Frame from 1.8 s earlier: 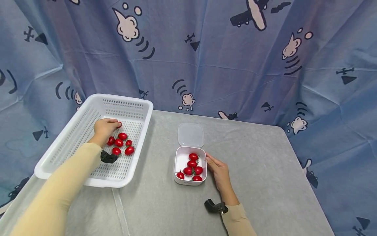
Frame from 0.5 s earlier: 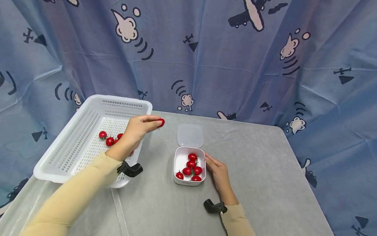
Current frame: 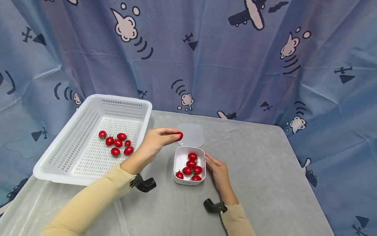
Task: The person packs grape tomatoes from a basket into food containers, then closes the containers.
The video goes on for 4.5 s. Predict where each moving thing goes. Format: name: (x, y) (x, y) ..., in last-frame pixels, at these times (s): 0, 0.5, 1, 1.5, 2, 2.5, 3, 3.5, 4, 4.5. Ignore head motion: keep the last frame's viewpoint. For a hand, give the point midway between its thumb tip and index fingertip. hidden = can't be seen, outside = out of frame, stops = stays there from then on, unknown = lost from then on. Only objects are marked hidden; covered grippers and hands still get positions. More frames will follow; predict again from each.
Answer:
small red grape tomato: (179, 136) (189, 144) (193, 151) (195, 155) (196, 157) (195, 158) stops
left hand: (186, 134) (195, 142) (200, 150) (203, 154) (204, 157) (203, 159) (202, 158) (200, 153) (194, 142) (164, 122)

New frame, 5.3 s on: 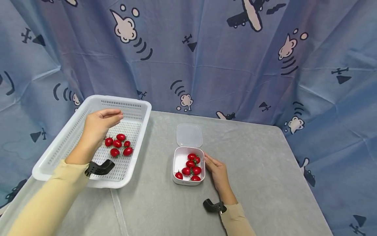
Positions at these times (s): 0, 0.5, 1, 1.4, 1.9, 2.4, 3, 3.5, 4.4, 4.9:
red grape tomato: (102, 135) (102, 135) (102, 135) (102, 135) (102, 135) (102, 135) (103, 135) (103, 135) (101, 123) (119, 119)
left hand: (129, 113) (112, 114) (109, 118) (107, 124) (108, 128) (111, 133) (111, 133) (113, 133) (110, 121) (127, 116)

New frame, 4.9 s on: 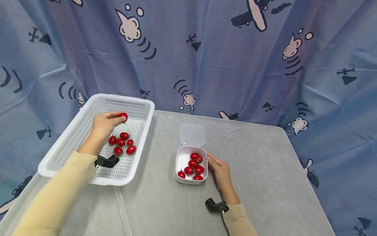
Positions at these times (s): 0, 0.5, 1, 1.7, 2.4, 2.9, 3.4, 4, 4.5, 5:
red grape tomato: (123, 117) (146, 120) (169, 132) (188, 147) (193, 158) (193, 162) (194, 164) (194, 164) stops
left hand: (131, 115) (154, 119) (177, 131) (196, 146) (202, 158) (203, 162) (203, 163) (202, 161) (200, 147) (183, 131)

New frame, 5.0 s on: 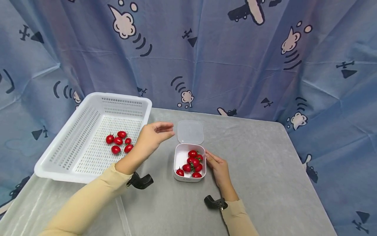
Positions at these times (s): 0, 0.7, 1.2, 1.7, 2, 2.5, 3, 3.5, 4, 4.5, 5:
red grape tomato: (110, 139) (110, 139) (110, 139) (110, 139) (110, 139) (110, 139) (110, 139) (110, 140) (109, 140) (113, 127) (142, 126)
left hand: (180, 129) (145, 116) (128, 115) (123, 117) (122, 119) (118, 125) (117, 132) (118, 135) (119, 136) (123, 123) (150, 121)

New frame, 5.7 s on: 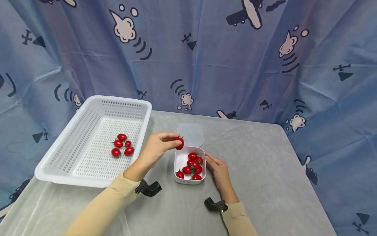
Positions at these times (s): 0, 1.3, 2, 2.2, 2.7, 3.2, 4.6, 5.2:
red grape tomato: (179, 144) (189, 156) (186, 159) (185, 159) stops
left hand: (188, 139) (199, 155) (199, 158) (198, 157) (197, 152) (185, 141) (128, 121) (129, 129)

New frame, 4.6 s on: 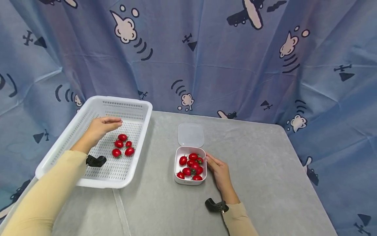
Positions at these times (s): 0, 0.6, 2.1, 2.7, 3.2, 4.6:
red grape tomato: (123, 138) (123, 138) (123, 137) (122, 131) (132, 121) (183, 145)
left hand: (129, 122) (130, 129) (133, 136) (132, 131) (141, 120) (190, 143)

